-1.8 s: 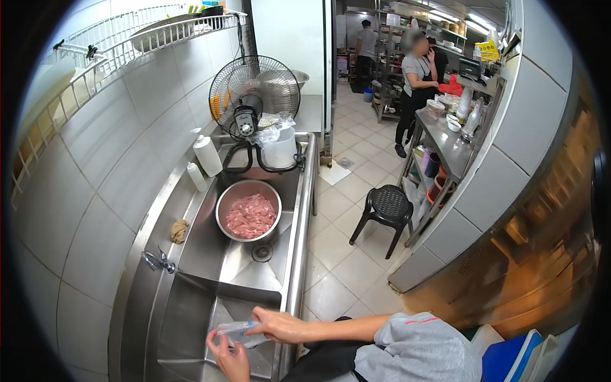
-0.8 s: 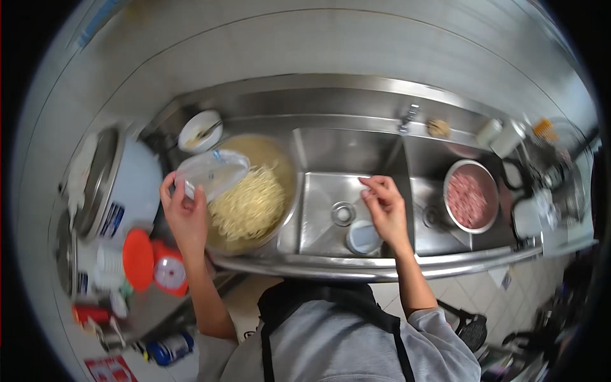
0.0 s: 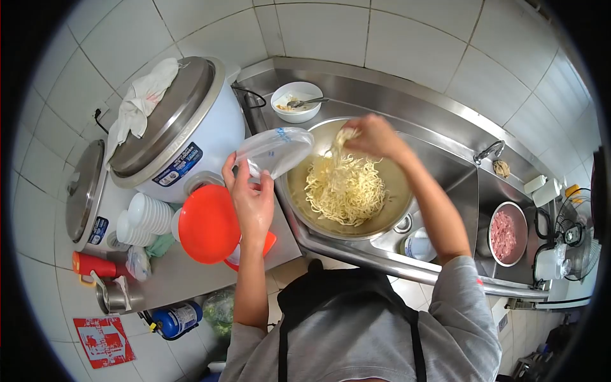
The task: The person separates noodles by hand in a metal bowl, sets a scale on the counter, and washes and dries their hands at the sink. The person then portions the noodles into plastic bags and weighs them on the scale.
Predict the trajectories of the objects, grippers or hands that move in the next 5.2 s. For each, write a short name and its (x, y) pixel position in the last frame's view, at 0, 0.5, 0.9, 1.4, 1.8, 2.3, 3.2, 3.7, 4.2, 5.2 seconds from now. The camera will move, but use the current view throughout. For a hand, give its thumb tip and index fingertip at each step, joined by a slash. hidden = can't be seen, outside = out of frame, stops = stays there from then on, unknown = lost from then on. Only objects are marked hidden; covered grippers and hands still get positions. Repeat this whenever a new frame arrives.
clear plastic bag: (275, 151) (271, 144) (278, 140) (287, 132) (285, 126) (277, 114) (296, 127) (319, 107) (327, 125) (340, 143)
handful of yellow noodles: (342, 153) (337, 162) (341, 153) (350, 166) (358, 153) (402, 40) (360, 130) (399, 72) (347, 156) (347, 160)
left hand: (265, 173)/(250, 153) (260, 164)/(243, 145) (268, 160)/(251, 143) (275, 151)/(257, 134) (274, 144)/(258, 125) (266, 135)/(250, 116) (280, 137)/(275, 117) (307, 122)/(304, 98) (326, 153)/(341, 131) (339, 158)/(331, 128)
right hand: (346, 146)/(346, 132) (345, 164)/(344, 149) (350, 149)/(346, 131) (365, 170)/(351, 148) (361, 150)/(350, 133) outside (362, 130)/(353, 115) (403, 52)/(391, 32) (344, 133)/(337, 130) (356, 134)/(354, 115)

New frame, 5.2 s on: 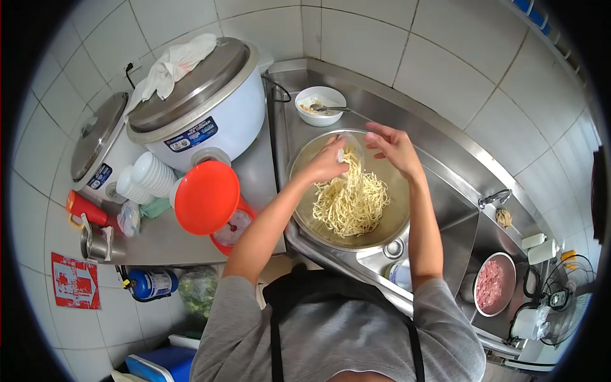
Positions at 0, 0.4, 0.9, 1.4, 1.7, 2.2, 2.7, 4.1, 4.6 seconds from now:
clear plastic bag: (349, 153) (328, 114) (353, 110) (352, 166) (343, 172) (338, 175) (327, 186) (324, 185) (321, 189)
handful of yellow noodles: (352, 170) (343, 145) (377, 83) (353, 172) (344, 185) (334, 189) (324, 199) (323, 200) (319, 202)
left hand: (345, 166)/(344, 136) (328, 120)/(331, 98) (339, 71)/(352, 57) (342, 160)/(353, 121) (338, 167)/(349, 136) (333, 174)/(337, 146) (313, 179)/(321, 175) (316, 186)/(317, 153) (310, 191)/(324, 166)
right hand: (365, 146)/(369, 129) (354, 186)/(354, 178) (411, 17)/(400, 0) (369, 155)/(362, 139) (362, 193)/(361, 167) (367, 109)/(355, 97) (350, 183)/(352, 175) (342, 173)/(343, 162) (344, 192)/(343, 185)

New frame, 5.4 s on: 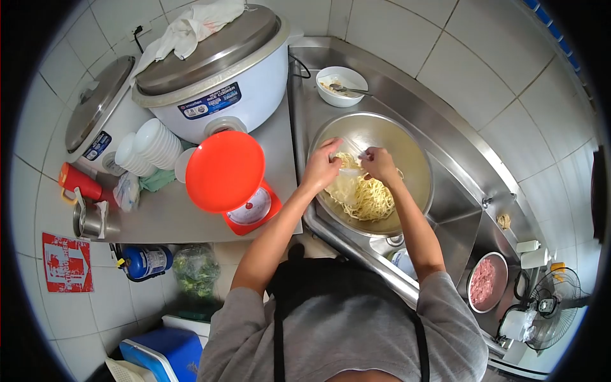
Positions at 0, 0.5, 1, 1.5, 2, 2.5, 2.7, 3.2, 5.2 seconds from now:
clear plastic bag: (345, 174) (313, 108) (207, 162) (211, 164) (215, 172) (210, 173) (208, 172) (204, 170) (197, 174)
handful of yellow noodles: (342, 186) (321, 132) (217, 182) (222, 183) (226, 190) (221, 191) (219, 190) (216, 191) (208, 196)
few noodle strands: hidden hidden hidden hidden (393, 121) (410, 115) (423, 101) (451, 100) (157, 111)
left hand: (338, 161)/(340, 139) (267, 104)/(268, 61) (179, 167)/(168, 131) (177, 159)/(176, 138) (183, 162)/(176, 142) (181, 164)/(175, 144) (179, 163)/(177, 144) (174, 157)/(172, 136) (153, 146)/(165, 129)
right hand: (365, 152)/(365, 152) (350, 60)/(346, 60) (290, 112)/(290, 111) (381, 161)/(378, 157) (419, 105)/(413, 104) (445, 73)/(435, 72) (468, 17)/(457, 17) unknown

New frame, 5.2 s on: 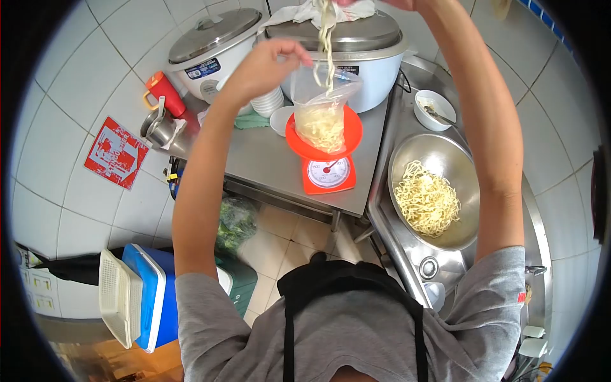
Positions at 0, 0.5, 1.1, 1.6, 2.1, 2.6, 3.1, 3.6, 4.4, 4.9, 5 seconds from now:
few noodle strands: (327, 46) (331, 60) (372, 133) (372, 133) (374, 103) (307, 67) hidden hidden hidden hidden hidden
left hand: (296, 72)/(310, 66) (292, 85)/(308, 70) (313, 82)/(322, 70) (320, 98)/(318, 87) (310, 87)/(309, 65) (297, 75)/(299, 52) (301, 70)/(298, 62) (317, 68)/(305, 60) unknown
right hand: outside outside (499, 105)/(494, 103) (367, 140)/(368, 132) (370, 52)/(369, 63) (312, 38)/(313, 37) (394, 103)/(394, 107) (439, 174)/(441, 171) unknown

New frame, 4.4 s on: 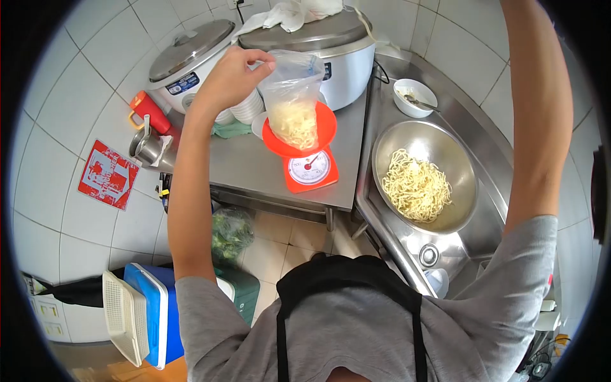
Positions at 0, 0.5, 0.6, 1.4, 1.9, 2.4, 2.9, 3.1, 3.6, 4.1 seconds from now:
clear plastic bag: (295, 103) (291, 102) (291, 103) (295, 103) (298, 102) (301, 101) (291, 109) (270, 91) (210, 120) (234, 128)
handful of yellow noodles: (297, 126) (292, 126) (293, 126) (298, 124) (300, 125) (304, 124) (296, 125) (281, 108) (212, 133) (235, 137)

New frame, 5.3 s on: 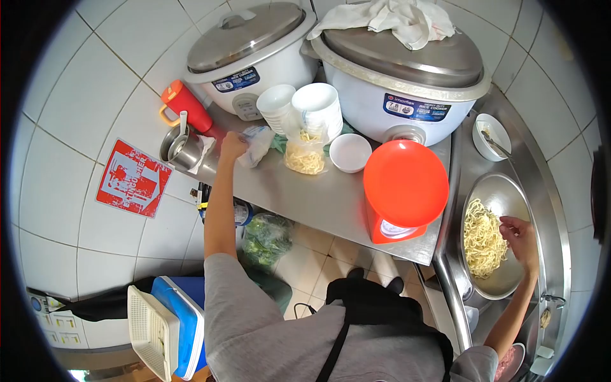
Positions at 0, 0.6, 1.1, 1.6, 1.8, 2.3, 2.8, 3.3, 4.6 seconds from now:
pack of plastic bags: (255, 144) (242, 136) (239, 158) (241, 145) (234, 138) (247, 161) stops
clear plastic bag: hidden hidden hidden hidden hidden (182, 120) (375, 186) (505, 209) (516, 231)
left hand: (243, 140)/(242, 140) (221, 119)/(218, 116) (224, 135)/(223, 134) (216, 119)/(215, 122) (213, 121)/(212, 121) (154, 91)/(158, 94) (341, 81)/(333, 101) (494, 161)/(483, 150) (506, 227)/(507, 225)
right hand: (504, 229)/(504, 220) (500, 255)/(501, 241) (498, 266)/(501, 249) (481, 271)/(483, 252) (477, 271)/(479, 252) (468, 262)/(471, 241) (390, 137)/(381, 134) (521, 174)/(515, 192) (524, 242)/(522, 237)

